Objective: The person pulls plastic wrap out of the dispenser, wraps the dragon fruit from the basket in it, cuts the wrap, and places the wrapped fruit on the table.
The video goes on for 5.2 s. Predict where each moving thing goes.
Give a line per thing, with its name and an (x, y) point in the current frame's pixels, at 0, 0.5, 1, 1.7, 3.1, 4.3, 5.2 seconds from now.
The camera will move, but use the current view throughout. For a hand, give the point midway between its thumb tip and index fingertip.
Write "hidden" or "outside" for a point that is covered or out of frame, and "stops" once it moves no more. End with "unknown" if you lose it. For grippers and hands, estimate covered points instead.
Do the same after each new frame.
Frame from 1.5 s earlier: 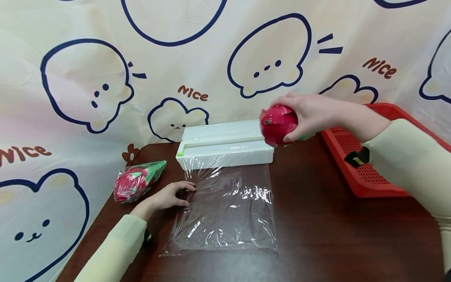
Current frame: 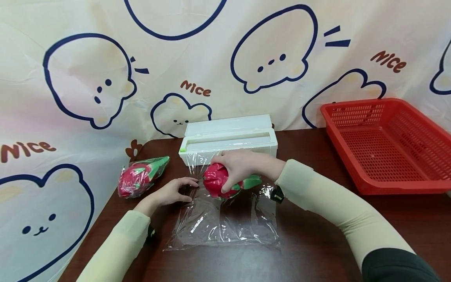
pink and green dragon fruit: (224, 180) (223, 186) (220, 188) (223, 192) stops
left hand: (191, 193) (191, 193) (191, 192) (191, 193) (184, 210) (175, 244) (167, 221)
right hand: (212, 180) (210, 184) (205, 187) (213, 191) (263, 197) (269, 233) (273, 207)

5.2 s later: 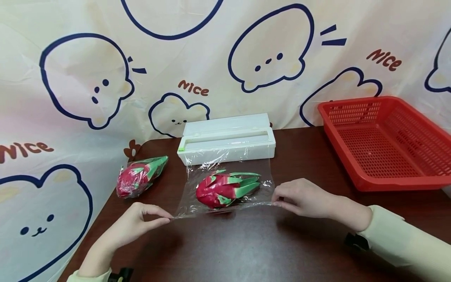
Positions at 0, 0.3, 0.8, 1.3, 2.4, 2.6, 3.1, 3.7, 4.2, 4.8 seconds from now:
clear plastic wrap sheet: (225, 195) (226, 192) (226, 187) stops
left hand: (165, 220) (167, 209) (173, 192) (187, 176) (205, 173) (204, 173) (200, 171) (203, 191) (204, 190) (201, 194)
right hand: (271, 205) (270, 197) (261, 181) (248, 167) (226, 169) (226, 170) (231, 166) (226, 193) (223, 193) (220, 191)

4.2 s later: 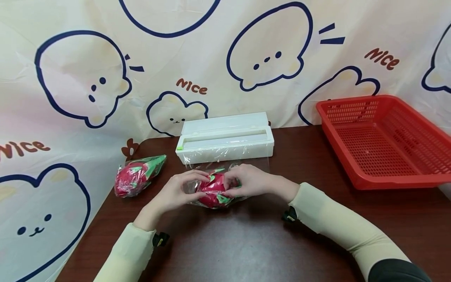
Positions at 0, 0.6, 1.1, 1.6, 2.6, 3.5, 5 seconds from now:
pink and green dragon fruit: (221, 188) (222, 189) (220, 191) (221, 190) (223, 188) (222, 180) (224, 178)
clear plastic wrap sheet: (223, 185) (223, 185) (221, 186) (221, 186) (223, 185) (222, 178) (226, 176)
left hand: (203, 189) (200, 194) (198, 189) (200, 192) (199, 184) (199, 173) (208, 176)
right hand: (222, 192) (219, 190) (220, 191) (221, 182) (222, 178) (222, 170) (261, 181)

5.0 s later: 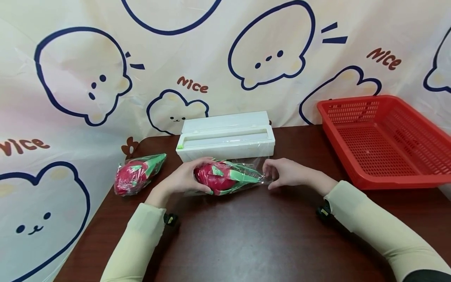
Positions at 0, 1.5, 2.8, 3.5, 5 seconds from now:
pink and green dragon fruit: (224, 177) (223, 169) (226, 167) stops
clear plastic wrap sheet: (227, 175) (222, 170) (224, 167) (222, 166) (220, 167)
left hand: (209, 175) (212, 164) (213, 165) (214, 163) (189, 180)
right hand: (261, 181) (237, 168) (238, 168) (224, 161) (225, 164)

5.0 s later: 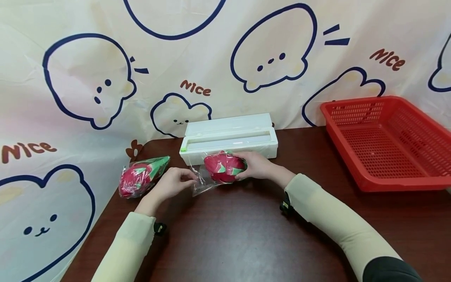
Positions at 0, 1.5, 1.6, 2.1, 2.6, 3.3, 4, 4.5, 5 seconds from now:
left hand: (193, 182) (203, 158) (202, 158) (203, 157) (218, 165) (218, 164) (215, 164) (200, 159) (180, 152)
right hand: (228, 166) (228, 165) (228, 165) (230, 163) (230, 164) (226, 161) (224, 161) (224, 154) (223, 147)

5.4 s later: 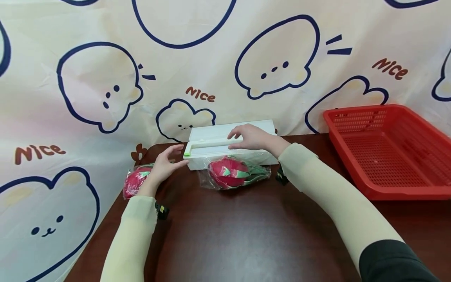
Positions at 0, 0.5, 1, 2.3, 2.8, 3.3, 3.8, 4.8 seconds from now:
small green slide cutter: (187, 154) (187, 154) (187, 154) (189, 154) (194, 152) (198, 152) (202, 153) (208, 152)
right hand: (224, 144) (210, 142) (192, 147) (185, 155) (189, 153) (194, 153) (197, 152) (204, 152)

